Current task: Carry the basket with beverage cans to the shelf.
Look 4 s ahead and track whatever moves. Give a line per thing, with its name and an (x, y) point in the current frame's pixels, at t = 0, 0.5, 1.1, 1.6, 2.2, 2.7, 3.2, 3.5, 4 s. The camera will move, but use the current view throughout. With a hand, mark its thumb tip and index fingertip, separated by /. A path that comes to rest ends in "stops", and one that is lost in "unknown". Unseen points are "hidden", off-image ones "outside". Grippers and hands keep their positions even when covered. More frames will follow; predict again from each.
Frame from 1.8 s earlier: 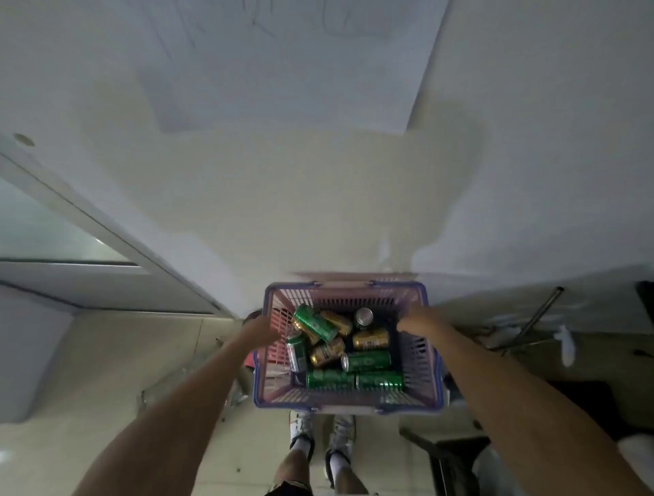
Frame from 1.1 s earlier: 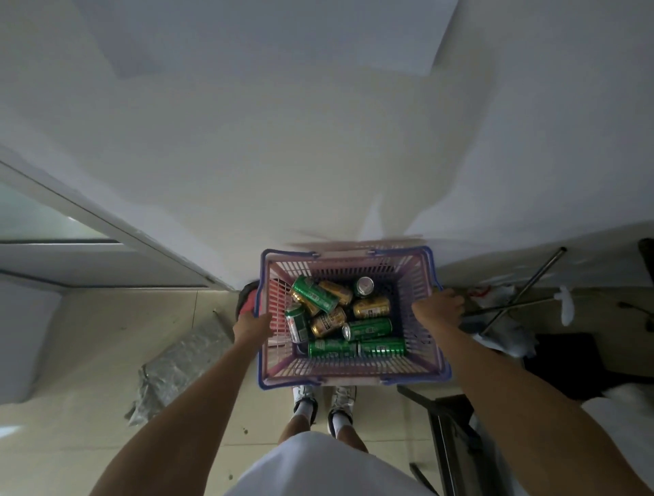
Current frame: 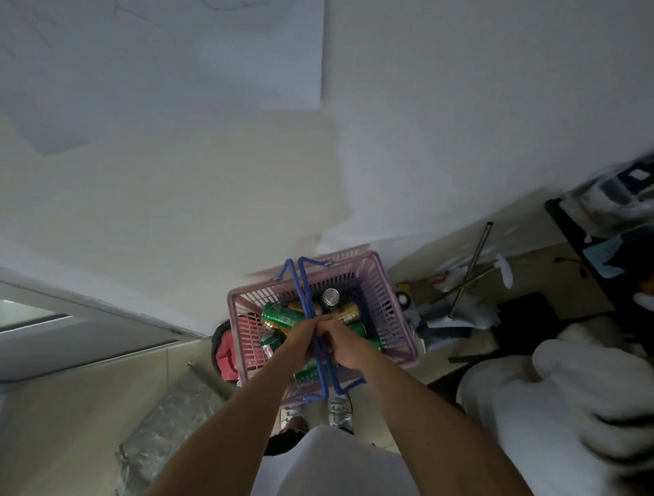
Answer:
pink basket with blue handles: (320, 327) (307, 340) (343, 456) outside outside outside outside outside outside
left hand: (327, 321)/(333, 327) (331, 328)/(333, 332) (381, 456)/(375, 454) outside outside outside outside outside outside
right hand: (314, 335)/(311, 339) (316, 333)/(313, 338) (363, 456)/(351, 455) outside outside outside outside outside outside

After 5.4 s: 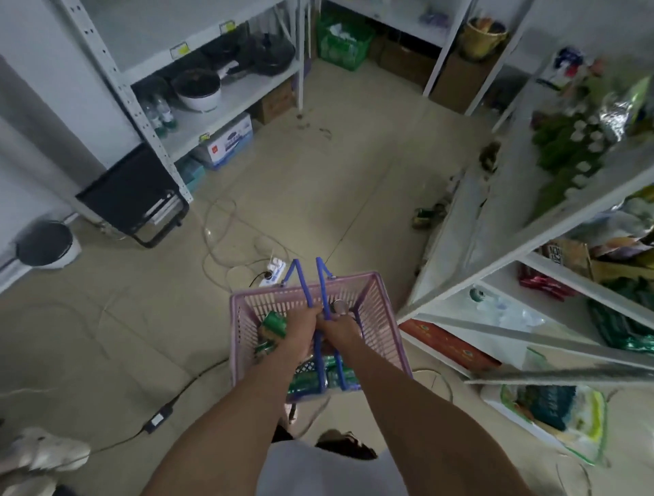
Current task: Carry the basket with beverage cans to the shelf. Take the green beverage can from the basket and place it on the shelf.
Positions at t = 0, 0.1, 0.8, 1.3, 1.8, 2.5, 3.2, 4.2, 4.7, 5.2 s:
pink basket with blue handles: (315, 337) (308, 299) (370, 162) (410, 147) (421, 154) (405, 210) (398, 235) (401, 244) stops
tall green can: (276, 324) (276, 324) (276, 324) (276, 324) (276, 324) (276, 324) (276, 324) (276, 324) (408, 254) (406, 256)
tall green can: hidden hidden (359, 265) (359, 265) (359, 265) (359, 265) (359, 265) (359, 265) (372, 278) (373, 278)
left hand: (319, 306)/(323, 313) (308, 281)/(314, 287) (358, 148)/(359, 151) (400, 136)/(402, 138) (415, 153)/(415, 148) (409, 205)/(408, 203) (410, 210)/(406, 212) (389, 230)/(397, 236) (400, 253)/(402, 259) (399, 256)/(404, 267)
right hand: (313, 321)/(319, 328) (324, 289)/(330, 298) (387, 167)/(385, 178) (417, 161)/(412, 170) (412, 179)/(407, 178) (390, 231)/(387, 228) (377, 270)/(366, 275) (375, 263)/(387, 272) (381, 271)/(381, 272) (383, 267)/(385, 271)

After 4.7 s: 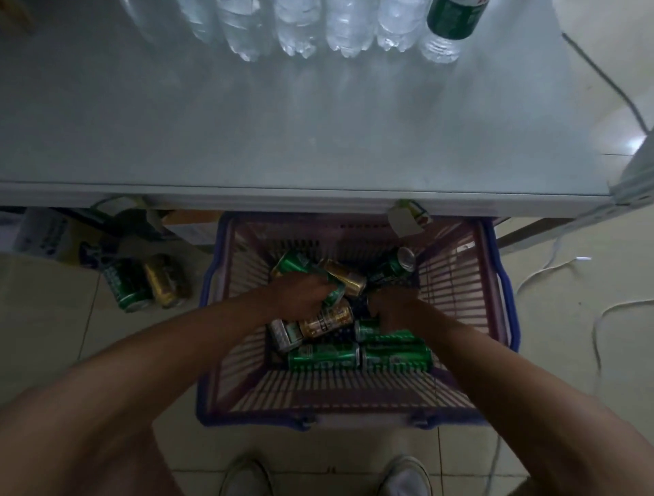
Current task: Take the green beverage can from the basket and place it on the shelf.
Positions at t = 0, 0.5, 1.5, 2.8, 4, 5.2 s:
tall green can: (305, 274) (304, 287) (305, 306) (249, 39) (250, 35) (224, 21)
tall green can: (386, 329) (382, 327) (401, 125) (342, 55) (318, 37) (285, 22)
left hand: (315, 296)/(325, 284) (315, 293)/(340, 271) (309, 300)/(336, 259) (285, 66)/(252, 10) (292, 75)/outside (323, 282)/(308, 284)
right hand: (385, 321)/(391, 321) (366, 320)/(361, 309) (425, 138)/(420, 70) (322, 114)/(345, 69) (319, 101)/(335, 63) (336, 208)/(331, 213)

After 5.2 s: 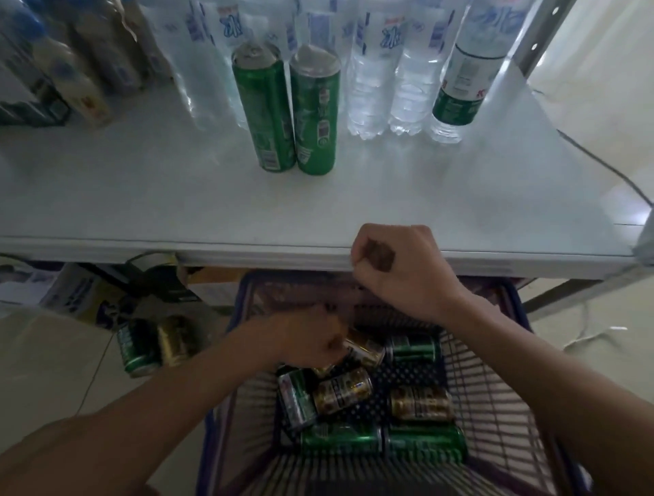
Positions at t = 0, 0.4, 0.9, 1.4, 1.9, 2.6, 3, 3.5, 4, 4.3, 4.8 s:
tall green can: (340, 440) (340, 440) (351, 442) (361, 444) (392, 352) (371, 156) (373, 141) (367, 123) (365, 114) stops
tall green can: (424, 442) (424, 442) (416, 434) (402, 356) (525, 219) (460, 151) (432, 149) (414, 137) (410, 127) (411, 121) (410, 114)
left hand: (343, 345)/(327, 348) (320, 424)/(317, 406) unknown

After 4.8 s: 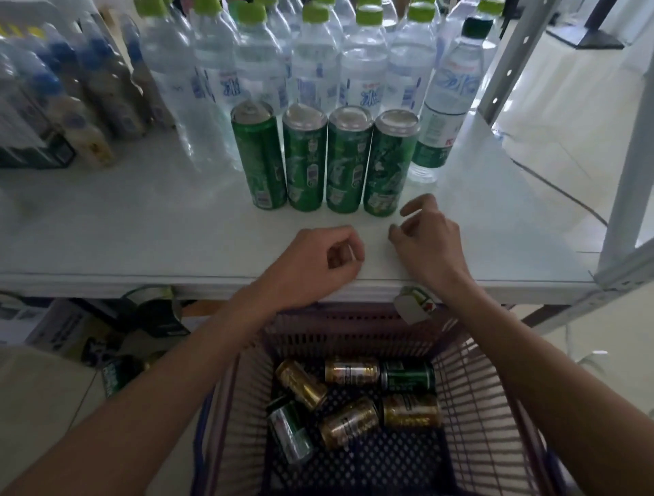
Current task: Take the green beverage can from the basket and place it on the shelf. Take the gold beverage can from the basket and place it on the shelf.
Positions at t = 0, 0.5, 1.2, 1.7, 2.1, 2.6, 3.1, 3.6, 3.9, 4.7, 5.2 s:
gold can: (348, 422) (348, 422) (353, 423) (358, 423) (372, 371) (406, 243) (400, 215) (422, 204) (426, 204) (411, 211) (402, 231)
gold can: (411, 410) (411, 410) (407, 445) (390, 386) (463, 292) (508, 198) (472, 206) stops
left hand: (358, 264)/(359, 263) (301, 414)/(312, 394) (349, 454)/(338, 419) (357, 445)/(350, 401) (341, 395)/(357, 361) (374, 265)/(373, 235) (427, 225)/(391, 170) (443, 238)/(404, 184) (427, 243)/(402, 194) (435, 212)/(403, 157) (400, 261)/(392, 210)
right hand: (393, 226)/(401, 214) (416, 410)/(417, 403) (420, 457)/(405, 426) (398, 423)/(378, 367) (453, 327)/(434, 283) (481, 219)/(490, 195) (448, 224)/(467, 192) (437, 243)/(462, 211) (442, 237)/(465, 210) stops

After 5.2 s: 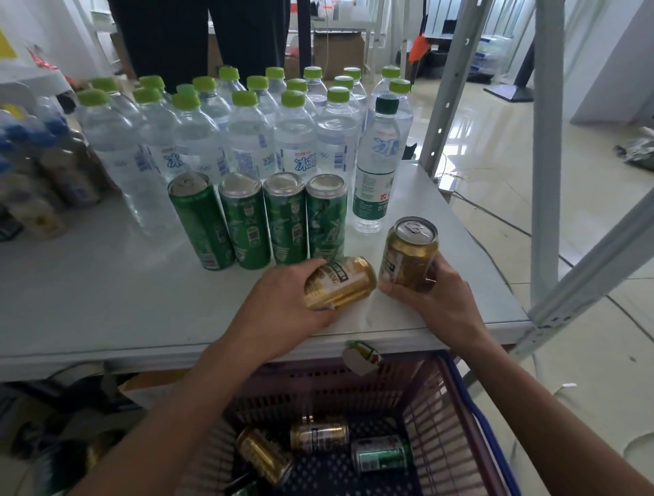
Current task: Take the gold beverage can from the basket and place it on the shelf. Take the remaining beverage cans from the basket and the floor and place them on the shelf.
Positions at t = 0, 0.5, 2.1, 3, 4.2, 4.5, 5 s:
gold can: (337, 284) (357, 265) (367, 234) stops
gold can: (408, 257) (411, 257) (411, 234) stops
gold can: (265, 455) (265, 455) (262, 459) (262, 455) (195, 265) (196, 265) (186, 267)
gold can: (319, 436) (319, 436) (313, 438) (287, 449) (242, 269) (243, 262) (241, 262)
left hand: (339, 314)/(330, 263) (377, 299)/(340, 259) (286, 456)/(273, 475) (274, 445)/(260, 418) (223, 299)/(201, 267) (223, 296)/(201, 265) (205, 311)/(176, 311)
right hand: (380, 286)/(403, 257) (385, 290)/(413, 255) (355, 458)/(336, 429) (310, 492)/(298, 414) (233, 302)/(261, 266) (232, 296)/(268, 260) (267, 318)/(284, 305)

